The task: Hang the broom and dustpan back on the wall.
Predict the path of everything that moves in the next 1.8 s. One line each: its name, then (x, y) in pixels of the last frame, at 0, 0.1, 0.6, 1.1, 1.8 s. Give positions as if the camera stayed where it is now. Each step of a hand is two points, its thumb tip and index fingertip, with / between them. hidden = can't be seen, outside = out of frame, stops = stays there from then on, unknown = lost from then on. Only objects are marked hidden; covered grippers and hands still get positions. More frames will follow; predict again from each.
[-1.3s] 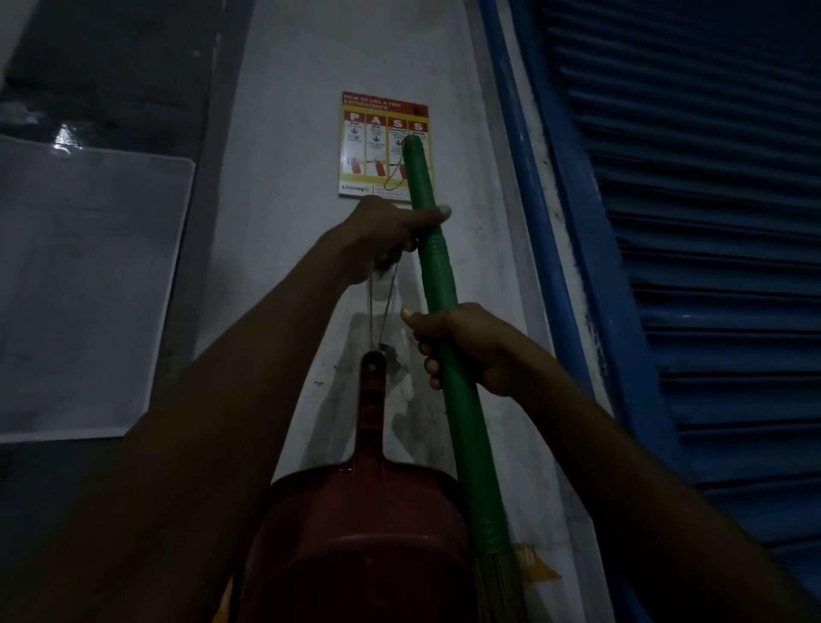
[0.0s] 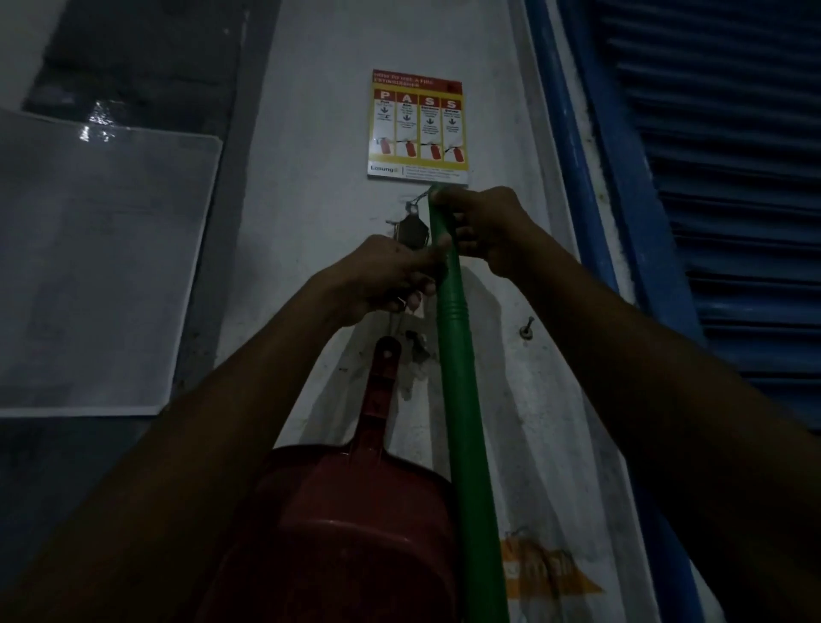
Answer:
green-handled broom: (463, 405) (464, 403) (456, 410) (428, 420) (425, 441)
left hand: (451, 238)/(437, 278) (422, 192)/(425, 253) (409, 191)/(405, 199) (419, 196)/(408, 199) (396, 228)/(387, 246)
right hand: (434, 196)/(444, 204) (440, 191)/(450, 201) (423, 210)/(433, 221) (428, 211)/(431, 235) (429, 256)/(429, 267)

